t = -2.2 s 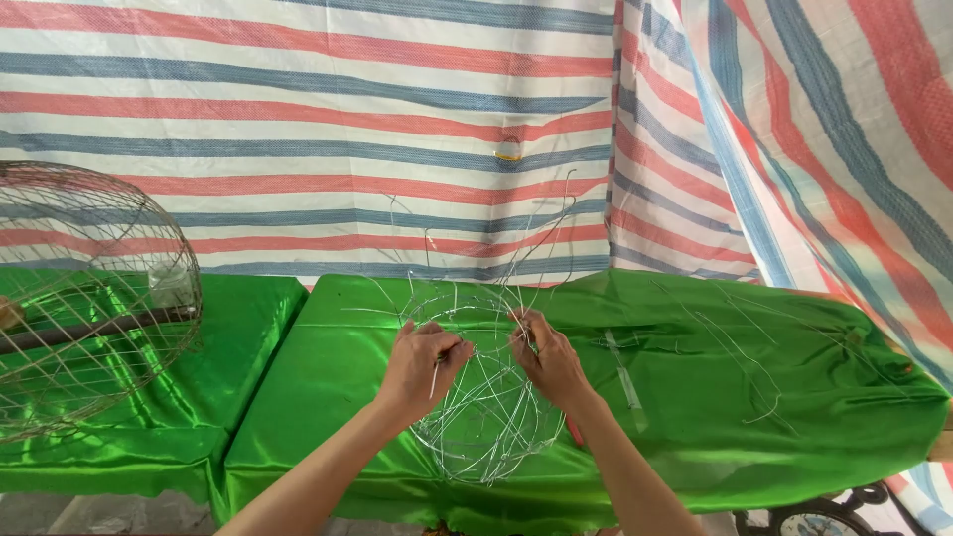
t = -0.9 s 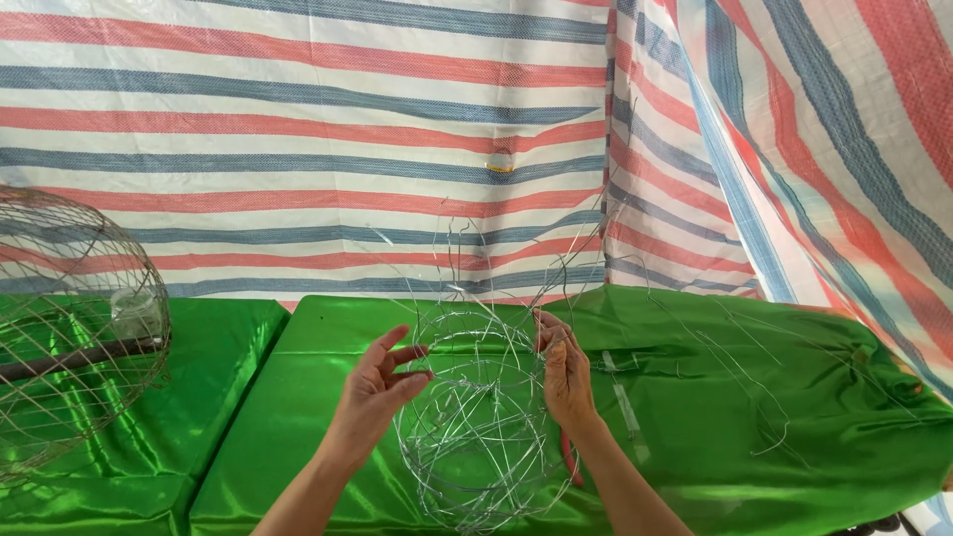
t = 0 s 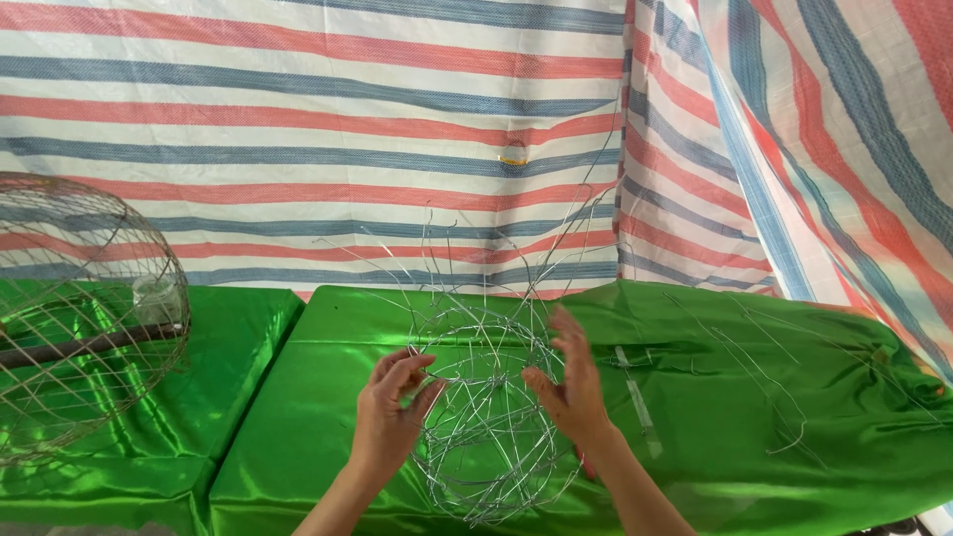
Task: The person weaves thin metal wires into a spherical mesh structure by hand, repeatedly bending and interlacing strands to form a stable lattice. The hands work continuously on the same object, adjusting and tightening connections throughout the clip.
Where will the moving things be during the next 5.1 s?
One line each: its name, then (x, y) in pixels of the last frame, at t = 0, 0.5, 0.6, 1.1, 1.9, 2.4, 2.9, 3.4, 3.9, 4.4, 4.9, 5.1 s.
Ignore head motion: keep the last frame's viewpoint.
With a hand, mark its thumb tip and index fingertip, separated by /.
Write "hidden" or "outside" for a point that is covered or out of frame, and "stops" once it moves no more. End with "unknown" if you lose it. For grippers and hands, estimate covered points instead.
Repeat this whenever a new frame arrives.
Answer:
left hand: (439, 386)/(433, 362) (460, 378)/(461, 372) (444, 363)/(449, 365) (405, 357)/(416, 351) (430, 392)/(425, 353) (430, 397)/(425, 388) (450, 411)/(443, 423) (460, 403)/(476, 378) (479, 386)/(471, 382) (467, 368)/(463, 379) (460, 395)/(470, 375) (467, 395)/(474, 384)
right hand: (528, 370)/(548, 320) (457, 416)/(472, 368) (470, 405)/(481, 390) (493, 403)/(493, 388) (503, 394)/(499, 381) (501, 393)/(502, 388) (499, 389)/(500, 382) (493, 379)/(497, 379) (491, 387)/(487, 374) (493, 385)/(496, 378) (496, 385)/(487, 371) (489, 391)/(484, 363)

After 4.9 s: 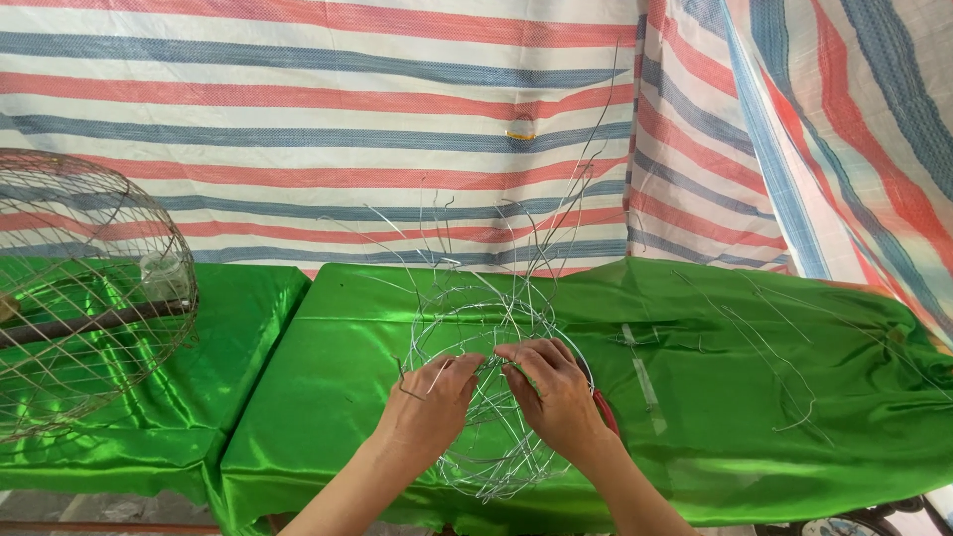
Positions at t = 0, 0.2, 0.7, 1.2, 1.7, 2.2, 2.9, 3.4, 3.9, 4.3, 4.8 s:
left hand: (470, 378)/(480, 357) (477, 378)/(485, 366) (468, 369)/(482, 358) (450, 385)/(474, 361) (416, 391)/(424, 382) (472, 385)/(489, 351) (488, 358)/(484, 372) (483, 353)/(484, 365) (491, 357)/(491, 366) (479, 366)/(498, 365) (498, 344)/(502, 348)
right hand: (507, 368)/(498, 354) (500, 375)/(495, 346) (504, 374)/(492, 357) (508, 364)/(499, 344) (511, 369)/(506, 363) (514, 360)/(505, 328) (501, 354)/(497, 329) (503, 358)/(522, 368) (512, 371)/(512, 381) (512, 368)/(499, 359) (511, 374)/(517, 354)

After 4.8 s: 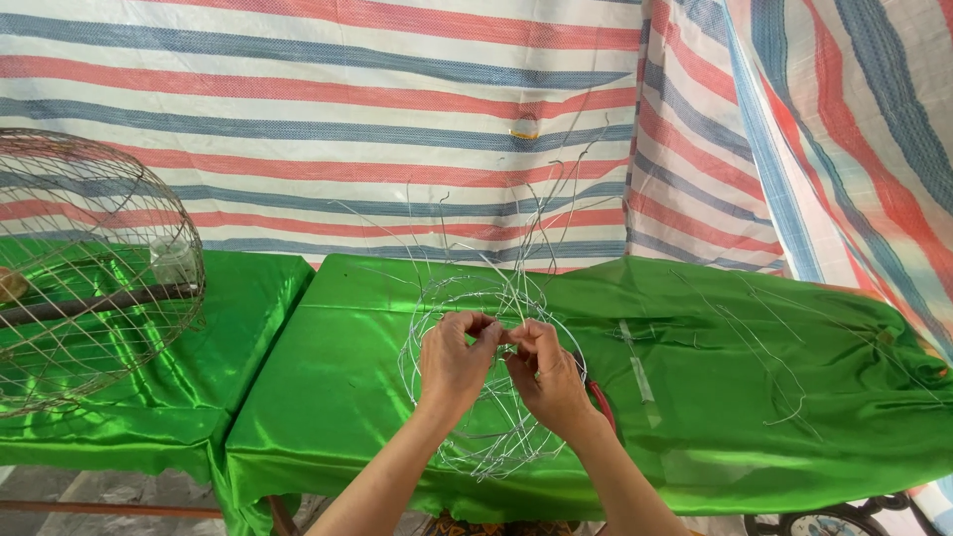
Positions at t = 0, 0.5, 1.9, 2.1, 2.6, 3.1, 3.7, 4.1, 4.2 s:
left hand: (497, 328)/(501, 333) (472, 322)/(474, 331) (440, 355)/(446, 342) (443, 354)/(449, 346) (444, 354)/(448, 343) (446, 351)/(450, 342) (452, 357)/(449, 332) (481, 332)/(477, 328) (465, 322)/(464, 321)
right hand: (508, 357)/(514, 338) (501, 345)/(497, 343) (480, 337)/(472, 321) (480, 341)/(471, 326) (486, 341)/(492, 336) (476, 332)/(469, 332) (522, 353)/(510, 319) (524, 347)/(510, 325) (524, 342)/(510, 326)

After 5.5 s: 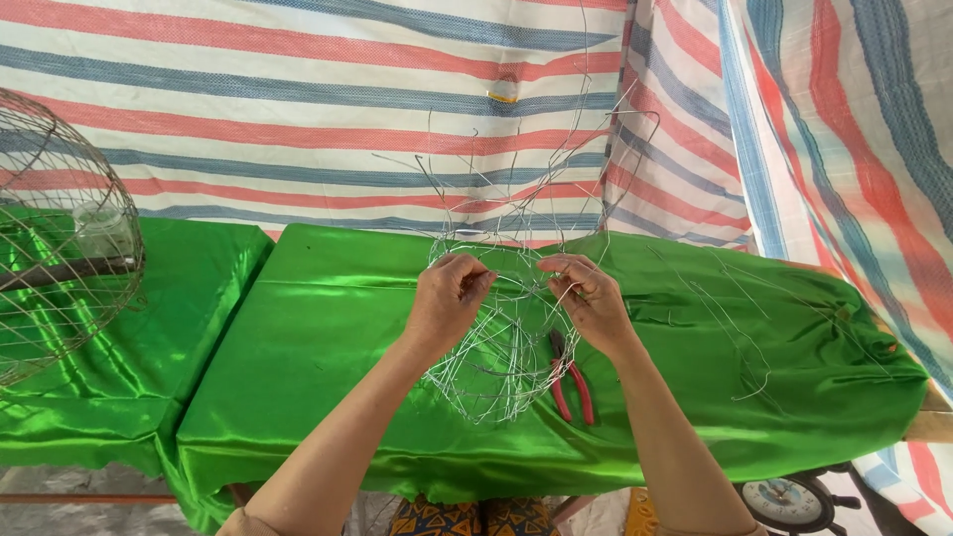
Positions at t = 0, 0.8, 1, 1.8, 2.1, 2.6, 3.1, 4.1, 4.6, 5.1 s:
left hand: (485, 273)/(485, 280) (480, 299)/(483, 296) (476, 341)/(485, 334) (497, 344)/(498, 344) (497, 339)/(491, 340) (453, 329)/(465, 315) (517, 336)/(481, 304) (483, 312)/(476, 307) (492, 319)/(475, 288) (489, 325)/(505, 318)
right hand: (550, 282)/(538, 265) (559, 278)/(547, 261) (565, 270)/(552, 252) (568, 260)/(559, 242) (567, 265)/(556, 247) (562, 273)/(552, 261) (548, 286)/(537, 275) (539, 343)/(534, 334) (545, 299)/(531, 278) (510, 282)/(511, 290)

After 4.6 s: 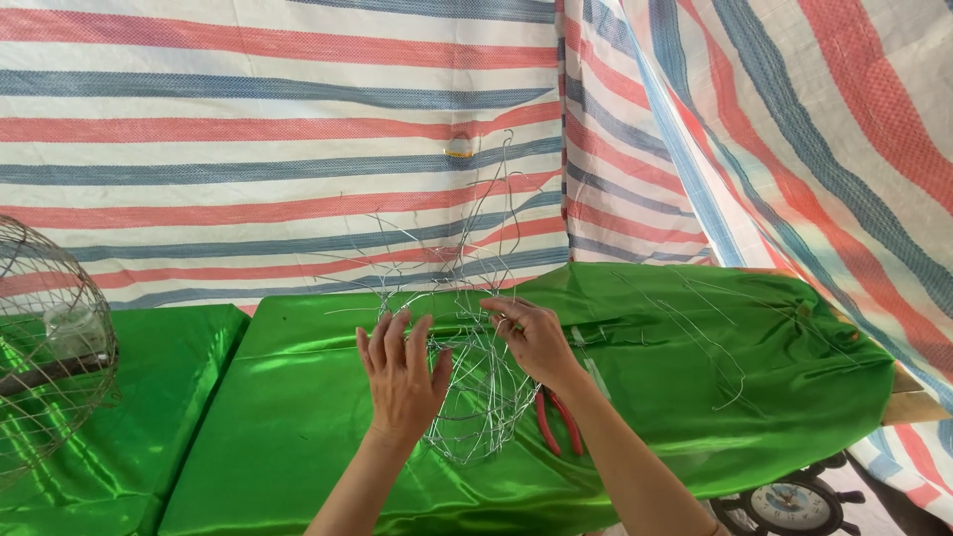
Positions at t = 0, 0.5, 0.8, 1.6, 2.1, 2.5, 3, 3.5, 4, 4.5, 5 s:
left hand: (448, 348)/(429, 321) (448, 354)/(461, 346) (433, 355)/(460, 344) (449, 361)/(466, 354) (458, 358)/(471, 322) (477, 332)/(478, 328) (478, 334)/(478, 360) (461, 331)/(472, 331) (442, 334)/(449, 337) (432, 332)/(455, 320) (439, 363)/(453, 339)
right hand: (496, 323)/(481, 306) (463, 312)/(466, 320) (471, 320)/(463, 313) (465, 305)/(462, 309) (468, 312)/(461, 318) (469, 311)/(468, 307) (472, 302)/(468, 312) (468, 302)/(467, 309) stops

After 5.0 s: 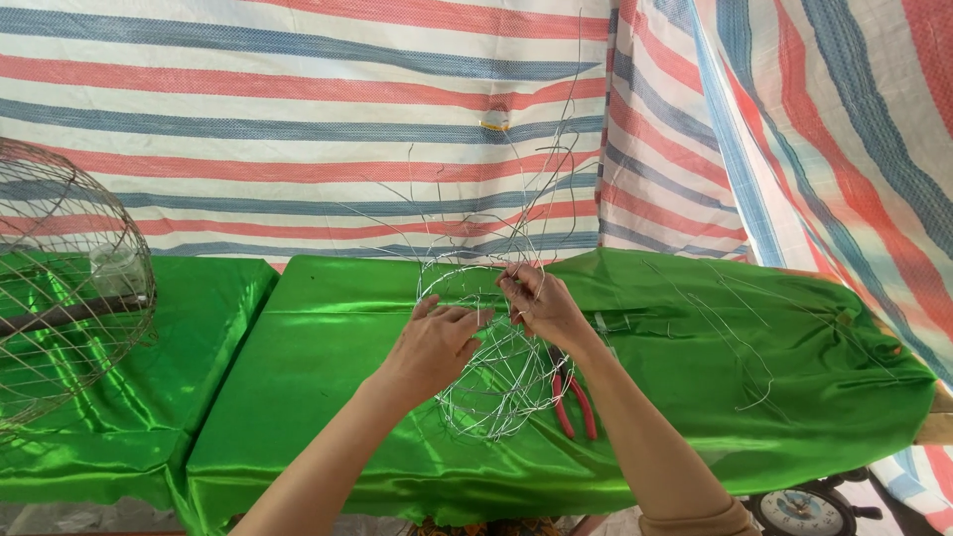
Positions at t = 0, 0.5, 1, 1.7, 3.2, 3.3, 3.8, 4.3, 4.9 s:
left hand: (473, 339)/(489, 316) (487, 330)/(495, 314) (469, 331)/(496, 313) (483, 313)/(478, 326) (485, 317)/(485, 323) (483, 317)/(484, 325) (491, 307)/(492, 298) (479, 292)/(475, 309) (477, 287)/(469, 302)
right hand: (501, 284)/(498, 287) (497, 288)/(493, 286) (497, 287)/(488, 284) (496, 300)/(491, 293) (487, 301)/(487, 299) (482, 297)/(485, 303) (485, 288)/(491, 288) (494, 313)/(486, 294) (491, 312)/(488, 310)

